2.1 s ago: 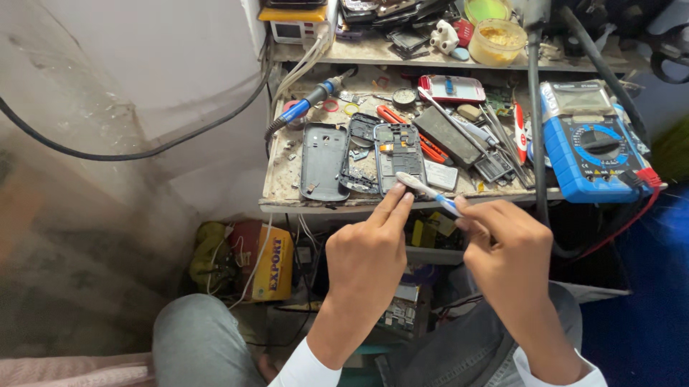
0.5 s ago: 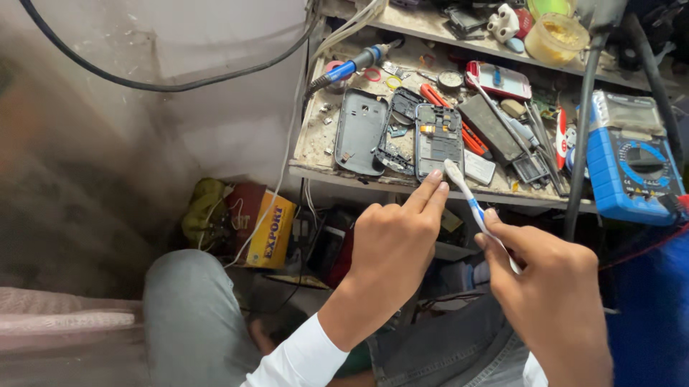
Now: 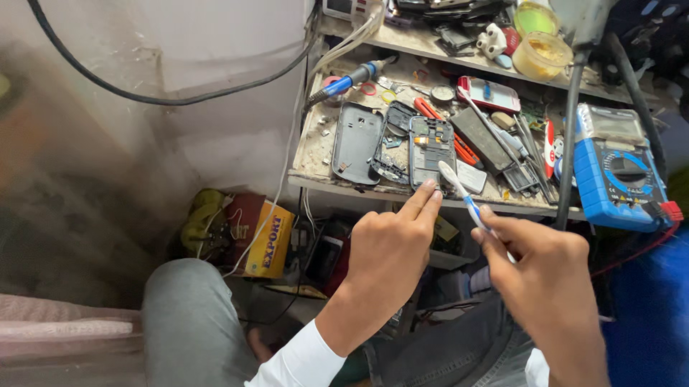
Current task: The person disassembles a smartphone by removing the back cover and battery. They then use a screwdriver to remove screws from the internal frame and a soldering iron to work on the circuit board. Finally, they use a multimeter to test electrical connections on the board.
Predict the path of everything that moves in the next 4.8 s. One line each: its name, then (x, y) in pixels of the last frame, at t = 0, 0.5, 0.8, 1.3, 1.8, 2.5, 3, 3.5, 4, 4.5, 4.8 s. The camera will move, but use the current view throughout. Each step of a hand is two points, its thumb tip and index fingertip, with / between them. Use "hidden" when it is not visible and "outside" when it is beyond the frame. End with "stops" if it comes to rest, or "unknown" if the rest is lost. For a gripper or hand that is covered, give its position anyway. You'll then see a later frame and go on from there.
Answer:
blue and white toothbrush: (474, 209) (558, 152) (533, 145) (534, 162) stops
red multimeter probe with lead: hidden hidden hidden hidden (540, 285) (511, 286) (497, 284) (490, 308) (437, 312) (465, 307) (478, 323)
black multimeter probe with lead: hidden hidden hidden hidden hidden (508, 291) (486, 294) (476, 321) (432, 316) (454, 329) (463, 322)
left hand: (415, 232)/(431, 195) (427, 234)/(431, 202) (434, 241)/(431, 212) (467, 256)/(458, 230) (542, 352)/(524, 346) (498, 301)/(485, 301) (523, 329)/(513, 304) (462, 334)/(469, 302) (441, 314)/(435, 306) (459, 317)/(467, 301) (453, 321)/(475, 273)
right hand: (482, 231)/(490, 206) (561, 168)/(570, 148) (541, 163)/(540, 155) (674, 260)/(685, 248) (534, 284)/(531, 286) (524, 292)/(522, 274) (473, 302)/(478, 301) (558, 315)/(528, 313) outside/(656, 384) (463, 320)/(480, 281) (454, 311)/(476, 278)

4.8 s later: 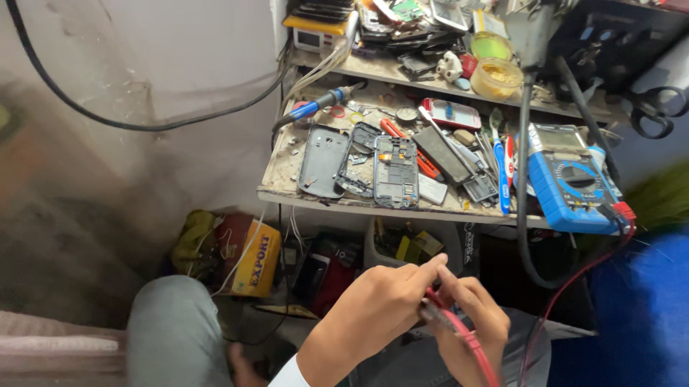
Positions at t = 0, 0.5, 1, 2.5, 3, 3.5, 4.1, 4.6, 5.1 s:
red multimeter probe with lead: (445, 313) (494, 193) (402, 311) (429, 169) (431, 177) (425, 181) stops
black multimeter probe with lead: (428, 312) (402, 330) (385, 265) (359, 161) (370, 169) stops
left hand: (420, 312)/(438, 264) (449, 308)/(432, 269) (407, 264)/(392, 255) (377, 155)/(366, 148) (381, 164)/(373, 153) stops
right hand: (424, 304)/(441, 269) (478, 185)/(475, 176) (414, 336)/(398, 324) (414, 166)/(418, 154) (418, 168)/(420, 162) (414, 178)/(415, 168) stops

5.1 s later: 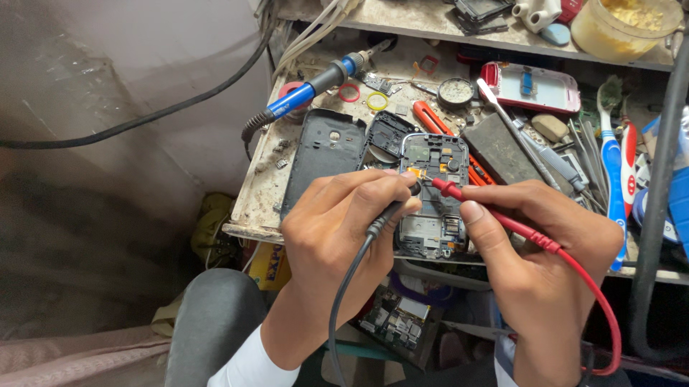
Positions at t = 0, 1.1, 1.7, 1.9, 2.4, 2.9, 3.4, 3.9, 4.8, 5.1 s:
red multimeter probe with lead: (492, 214) (489, 214) (490, 213) (489, 213) (489, 213) (490, 213) (489, 211) (488, 212) (495, 210) (551, 201)
right hand: (470, 204)/(470, 188) (468, 204)/(468, 189) (469, 206)/(468, 191) (469, 207)/(469, 192) (469, 208)/(468, 194) (469, 207)/(468, 192) (470, 207)/(469, 193) (467, 208)/(466, 190) (472, 206)/(470, 192) (541, 192)/(542, 178)

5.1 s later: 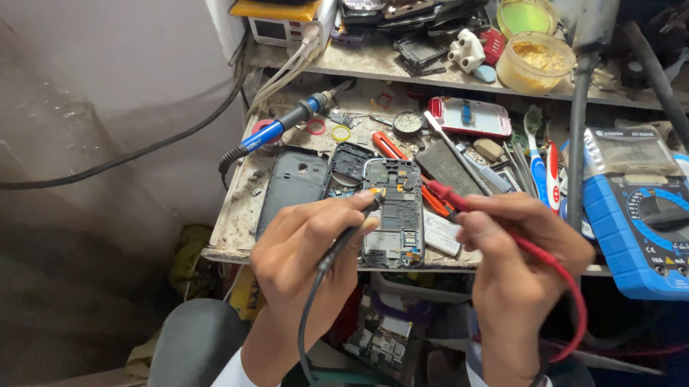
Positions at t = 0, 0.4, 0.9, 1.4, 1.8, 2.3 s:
red multimeter probe with lead: (484, 218) (487, 236) (489, 208) (467, 218) stops
black multimeter probe with lead: (347, 233) (369, 256) (364, 248) (374, 220) (384, 217) (380, 220)
slim metal tool with flat tip: (461, 159) (440, 183) (417, 179) (406, 184) stops
left hand: (373, 218)/(353, 215) (398, 244)/(379, 235) (388, 234)/(374, 228) (386, 215)/(384, 195) (395, 207)/(392, 192) (392, 212)/(390, 194)
right hand: (476, 212)/(476, 200) (482, 235)/(478, 225) (473, 207)/(476, 186) (451, 216)/(450, 196) stops

